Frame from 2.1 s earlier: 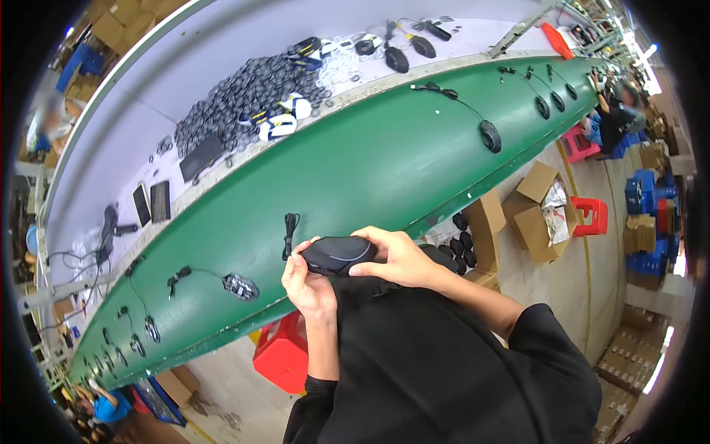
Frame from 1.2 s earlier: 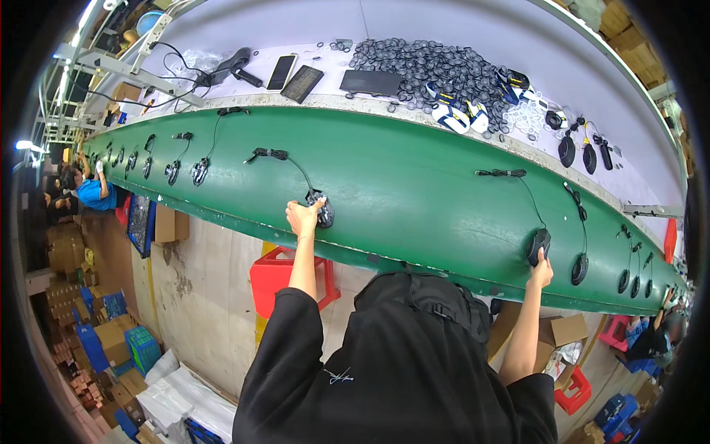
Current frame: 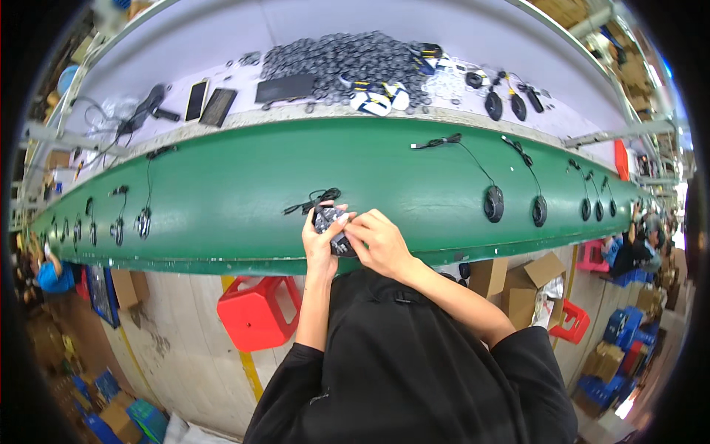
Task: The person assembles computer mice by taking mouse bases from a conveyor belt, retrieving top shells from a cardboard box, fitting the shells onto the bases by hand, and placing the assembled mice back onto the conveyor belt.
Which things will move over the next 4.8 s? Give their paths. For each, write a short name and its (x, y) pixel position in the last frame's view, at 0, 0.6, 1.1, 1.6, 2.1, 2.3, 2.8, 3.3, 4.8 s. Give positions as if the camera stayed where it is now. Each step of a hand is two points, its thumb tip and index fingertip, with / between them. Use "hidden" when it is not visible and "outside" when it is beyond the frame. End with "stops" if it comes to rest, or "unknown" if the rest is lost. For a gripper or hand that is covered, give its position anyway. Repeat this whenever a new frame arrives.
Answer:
wired mouse base with circuit board: (335, 229) (389, 230) (364, 230) (345, 240) (400, 228) (425, 221) (329, 240) (312, 240) (324, 221)
black mouse top shell: hidden hidden hidden hidden (464, 302) (458, 265) (413, 214) (414, 218) (353, 194)
left hand: (344, 217)/(332, 202) (367, 218)/(356, 201) (348, 215)/(347, 195) (356, 219)/(361, 207) (373, 228)/(369, 206) (397, 234)/(383, 200) (332, 220)/(339, 196) (331, 205)/(340, 185) (331, 170)/(340, 165)
right hand: (351, 236)/(349, 229) (460, 290)/(458, 286) (415, 303)/(413, 303) (424, 291)/(428, 290) (470, 297)/(463, 288) (463, 262)/(459, 250) (411, 212)/(427, 202) (415, 228)/(407, 211) (321, 371)/(298, 357)

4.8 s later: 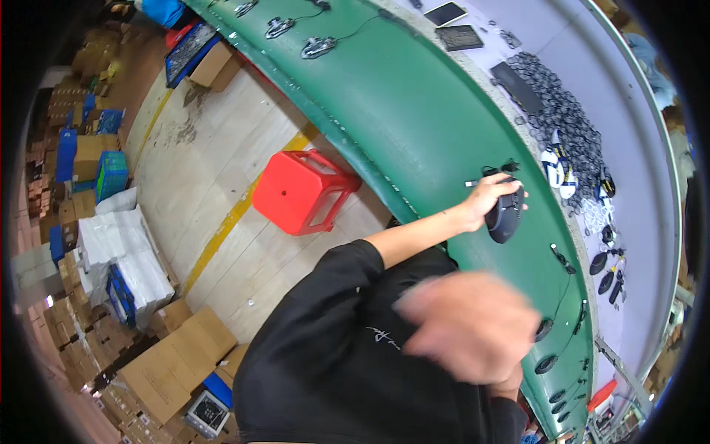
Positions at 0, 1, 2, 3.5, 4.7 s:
wired mouse base with circuit board: (504, 211) (491, 213) (498, 248) (497, 258) (498, 242)
black mouse top shell: (505, 211) (493, 214) (499, 247) (499, 255) (500, 240)
left hand: (515, 181)/(518, 185) (502, 181)/(512, 187) (506, 238)/(514, 224) (498, 256)/(525, 214) (497, 232)/(492, 200)
right hand: (429, 317)/(431, 289) (488, 286)/(483, 279) (471, 260)/(509, 243) (513, 274)/(500, 259) (489, 263)/(526, 248)

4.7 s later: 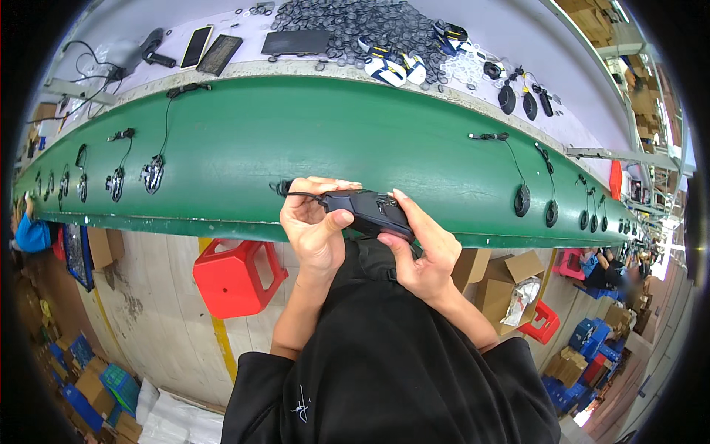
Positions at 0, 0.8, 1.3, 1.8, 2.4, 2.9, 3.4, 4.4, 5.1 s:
wired mouse base with circuit board: (369, 215) (371, 182) (359, 194) (361, 202) (366, 200) (370, 199) (382, 197) (371, 210) (355, 226)
black mouse top shell: (369, 212) (372, 182) (360, 193) (362, 201) (367, 200) (371, 198) (385, 196) (373, 209) (357, 225)
left hand: (354, 214)/(329, 189) (348, 163)/(345, 156) (343, 169)/(344, 164) (348, 164)/(365, 166) (354, 166)/(368, 171) (365, 169)/(377, 171) (366, 169)/(378, 164) (360, 174)/(374, 184) (347, 190)/(358, 197)
right hand: (384, 233)/(402, 193) (390, 187)/(394, 173) (363, 213)/(376, 182) (357, 229)/(382, 188) (360, 222)/(384, 184) (361, 221)/(391, 176) (372, 222)/(395, 185) (367, 232)/(381, 201) (533, 228)/(547, 237)

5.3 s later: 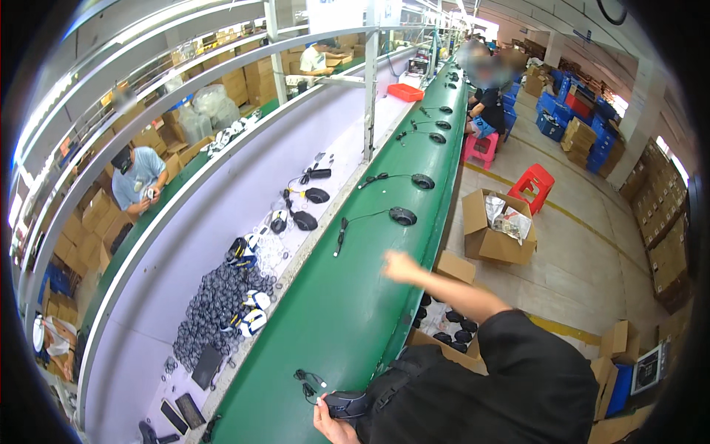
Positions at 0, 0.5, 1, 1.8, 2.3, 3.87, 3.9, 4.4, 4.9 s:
wired mouse base with circuit board: (346, 405) (322, 398) (318, 399) (318, 393) (324, 386) (318, 399) (322, 403) (312, 403) (312, 404)
black mouse top shell: (346, 404) (322, 396) (318, 398) (318, 392) (323, 385) (316, 398) (320, 402) (311, 401) (311, 403)
left hand: (316, 401)/(326, 396) (296, 395)/(305, 388) (289, 398)/(298, 389) (287, 398)/(294, 383) (308, 391)/(298, 384) (305, 419)/(286, 393) (307, 422)/(288, 397) (309, 411)/(295, 402) (320, 405)/(298, 404)
right hand: (383, 270)/(386, 256) (335, 407)/(325, 390) (335, 410)/(322, 391) (336, 407)/(317, 379) (344, 395)/(319, 368) (330, 367)/(328, 381) (331, 369)/(329, 383) (329, 396)/(320, 388) (328, 392)/(323, 385)

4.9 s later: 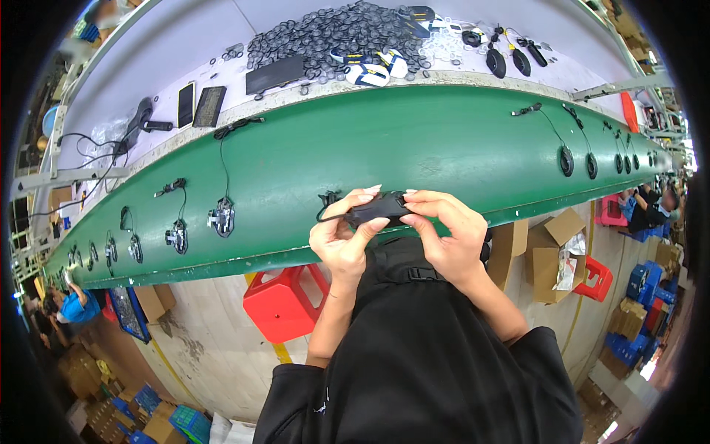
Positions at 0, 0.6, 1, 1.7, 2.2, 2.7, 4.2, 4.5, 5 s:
wired mouse base with circuit board: (377, 211) (388, 213) (388, 240) (390, 242) (421, 175) (467, 167) stops
black mouse top shell: (377, 209) (389, 210) (388, 238) (390, 240) (421, 175) (467, 167) stops
wired mouse base with circuit board: (223, 218) (223, 218) (223, 218) (223, 218) (223, 218) (240, 214) (327, 222) (305, 229) (290, 235)
left hand: (383, 220)/(363, 196) (359, 197)/(373, 181) (334, 242)/(357, 213) (364, 269)/(373, 223) (304, 196)/(320, 198) (249, 211)/(222, 211) (363, 228)/(340, 181) (360, 232)/(325, 176) (356, 236)/(319, 176)
right hand: (406, 217)/(414, 207) (416, 229)/(415, 193) (406, 260)/(412, 220) (410, 254)/(403, 218) (448, 195)/(444, 179) (475, 169)/(473, 178) (380, 222)/(380, 209) (379, 239)/(379, 226) (368, 249)/(371, 236)

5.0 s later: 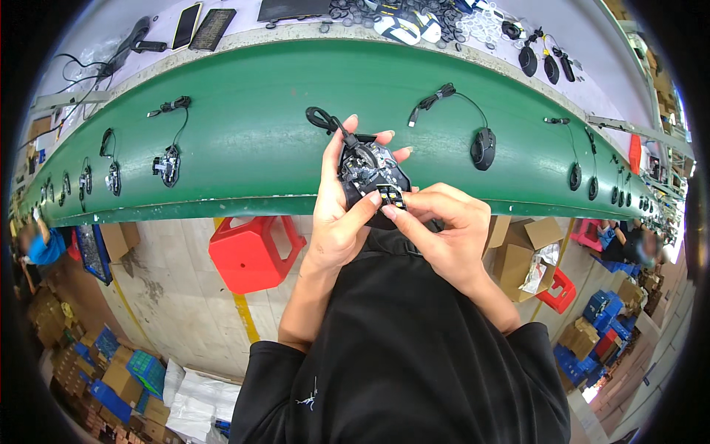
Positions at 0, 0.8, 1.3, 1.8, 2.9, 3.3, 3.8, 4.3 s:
wired mouse base with circuit board: (373, 179) (358, 182) (345, 183) (333, 186) (372, 217) (338, 196) (311, 207) (376, 217)
black mouse top shell: hidden hidden hidden hidden hidden hidden (401, 226) (452, 252)
left hand: (386, 194)/(353, 118) (377, 200)/(348, 120) (379, 193)/(339, 124) (349, 179)/(336, 120) (333, 174)/(349, 150) (337, 165)/(343, 148) (350, 168)/(355, 163) (369, 192)/(370, 178)
right hand: (393, 211)/(400, 198) (386, 210)/(391, 196) (375, 216)/(373, 191) (384, 191)/(389, 162) (432, 215)/(435, 202) (427, 253)/(428, 249) (399, 230)/(405, 224) (451, 250)/(456, 238)

